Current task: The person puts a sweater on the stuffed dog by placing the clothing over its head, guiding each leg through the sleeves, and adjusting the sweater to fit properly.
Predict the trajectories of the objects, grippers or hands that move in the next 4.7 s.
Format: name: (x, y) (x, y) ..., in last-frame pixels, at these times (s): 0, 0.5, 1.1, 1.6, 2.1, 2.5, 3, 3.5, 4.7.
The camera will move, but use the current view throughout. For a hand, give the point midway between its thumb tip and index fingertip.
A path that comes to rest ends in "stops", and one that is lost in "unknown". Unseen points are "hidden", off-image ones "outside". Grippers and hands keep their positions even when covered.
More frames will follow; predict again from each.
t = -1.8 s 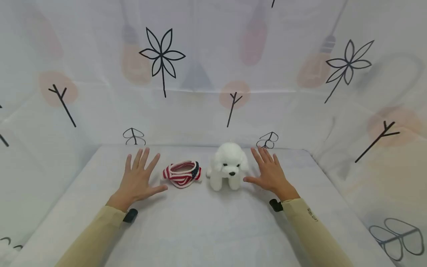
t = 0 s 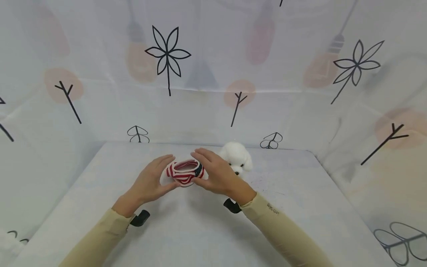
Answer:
red and white striped sweater: (185, 173) (183, 173) (184, 174) (186, 176) (183, 177) (185, 169) (204, 152) (231, 147) (241, 154)
left hand: (183, 172) (182, 172) (186, 172) (185, 176) (182, 175) (184, 166) (203, 151) (231, 144) (241, 159)
right hand: (198, 168) (192, 170) (193, 170) (197, 172) (194, 172) (198, 163) (217, 147) (247, 140) (252, 159)

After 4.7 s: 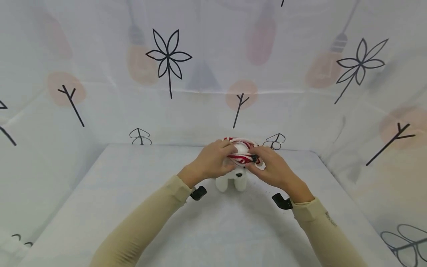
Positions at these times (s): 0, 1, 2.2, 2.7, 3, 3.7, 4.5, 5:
red and white striped sweater: (242, 156) (241, 156) (214, 157) (214, 158) (213, 158) (214, 162) (215, 165) (214, 161)
white stuffed dog: (232, 175) (236, 170) (212, 171) (213, 173) (212, 173) (213, 175) (216, 176) (217, 180)
left hand: (242, 160) (241, 163) (215, 165) (214, 167) (213, 167) (212, 168) (213, 168) (215, 164)
right hand: (253, 160) (250, 163) (226, 164) (227, 165) (226, 166) (228, 166) (227, 170) (226, 163)

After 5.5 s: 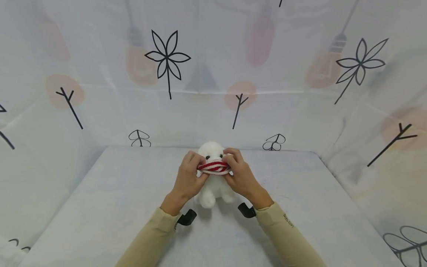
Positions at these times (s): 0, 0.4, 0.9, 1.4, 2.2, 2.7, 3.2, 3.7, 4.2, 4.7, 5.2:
white stuffed dog: (213, 181) (214, 181) (215, 178) (214, 177) (213, 177) (210, 176) (212, 178) (212, 179) (211, 174) (211, 172) (215, 162)
right hand: (228, 165) (229, 167) (227, 167) (226, 166) (223, 168) (222, 176) (222, 187) (220, 181) (219, 174) (217, 172) (219, 178)

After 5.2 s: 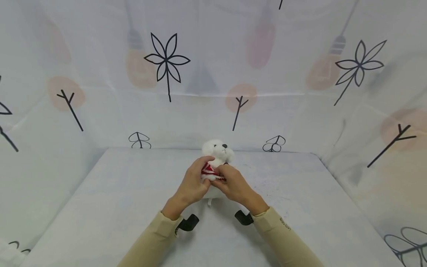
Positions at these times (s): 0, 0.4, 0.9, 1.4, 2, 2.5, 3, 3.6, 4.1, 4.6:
red and white striped sweater: (210, 171) (211, 173) (212, 171) (211, 173) (213, 173) (213, 177) (215, 176) (214, 178) (213, 176) (216, 178)
white stuffed dog: (215, 165) (216, 165) (215, 183) (214, 187) (212, 195) (212, 197) (214, 196) (215, 197) (214, 194) (215, 193)

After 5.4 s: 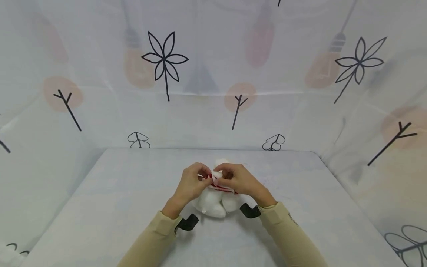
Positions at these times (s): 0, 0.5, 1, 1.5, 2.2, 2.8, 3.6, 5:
red and white striped sweater: (216, 182) (217, 180) (218, 177) (218, 184) (216, 182) (210, 175) (205, 172) (212, 163)
white stuffed dog: (216, 196) (216, 194) (217, 190) (217, 194) (217, 191) (210, 186) stops
left hand: (216, 177) (216, 176) (214, 173) (218, 175) (215, 174) (208, 164) (201, 166) (214, 171)
right hand: (221, 177) (222, 173) (227, 164) (221, 173) (222, 167) (218, 171) (224, 169) (223, 166)

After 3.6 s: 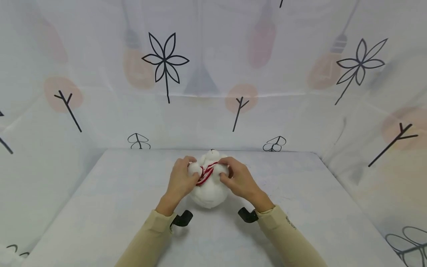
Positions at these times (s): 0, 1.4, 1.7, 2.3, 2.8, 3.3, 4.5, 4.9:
red and white striped sweater: (206, 174) (214, 165) (214, 164) (215, 166) (219, 169) (218, 170) (215, 177) (215, 177)
white stuffed dog: (210, 185) (213, 185) (213, 185) (213, 187) (213, 189) (213, 189) (215, 195) (214, 195)
left hand: (202, 167) (215, 173) (215, 173) (216, 175) (218, 177) (218, 177) (221, 171) (222, 174)

